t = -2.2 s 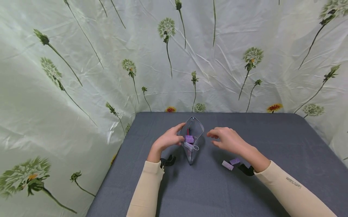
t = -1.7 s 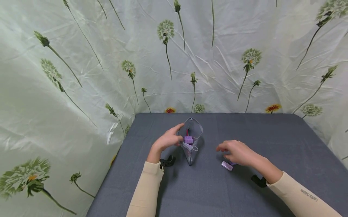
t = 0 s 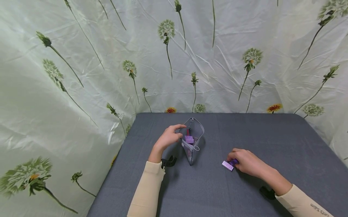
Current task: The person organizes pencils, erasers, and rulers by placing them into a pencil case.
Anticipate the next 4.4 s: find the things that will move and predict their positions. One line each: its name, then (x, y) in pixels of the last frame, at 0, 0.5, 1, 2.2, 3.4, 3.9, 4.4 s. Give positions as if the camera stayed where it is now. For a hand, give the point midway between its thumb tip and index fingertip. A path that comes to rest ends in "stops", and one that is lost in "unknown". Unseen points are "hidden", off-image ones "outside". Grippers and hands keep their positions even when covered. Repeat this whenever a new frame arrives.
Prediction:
dark purple eraser: (234, 162) (230, 158) (221, 149) (195, 131) (186, 137) hidden hidden
right hand: (232, 164) (227, 161) (218, 151) (192, 133) (184, 139) (187, 134) (199, 131)

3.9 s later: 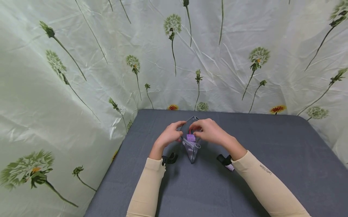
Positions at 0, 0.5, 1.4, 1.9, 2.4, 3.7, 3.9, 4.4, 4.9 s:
light lilac eraser: (230, 167) (230, 167) (230, 167) (230, 167) (229, 165) (227, 156) (225, 153) (222, 149) (216, 142)
right hand: (190, 133) (202, 130) (216, 152) (220, 162) (225, 168) (225, 158) (223, 155) (220, 150) (213, 143)

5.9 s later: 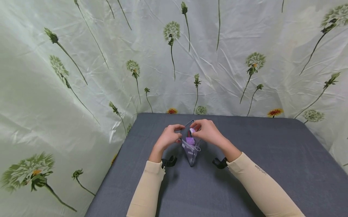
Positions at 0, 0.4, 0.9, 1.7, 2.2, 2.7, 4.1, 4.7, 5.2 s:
gray mesh pencil case: (191, 145) (192, 147) (190, 147) (192, 145) (193, 144) (194, 144) (211, 153) (218, 158) (223, 162)
left hand: (182, 131) (182, 131) (181, 131) (183, 132) (183, 133) (184, 133) (204, 143) (212, 146) (226, 147)
right hand: (190, 132) (187, 134) (185, 135) (196, 128) (203, 128) (213, 132) (236, 150) (238, 151) (242, 150)

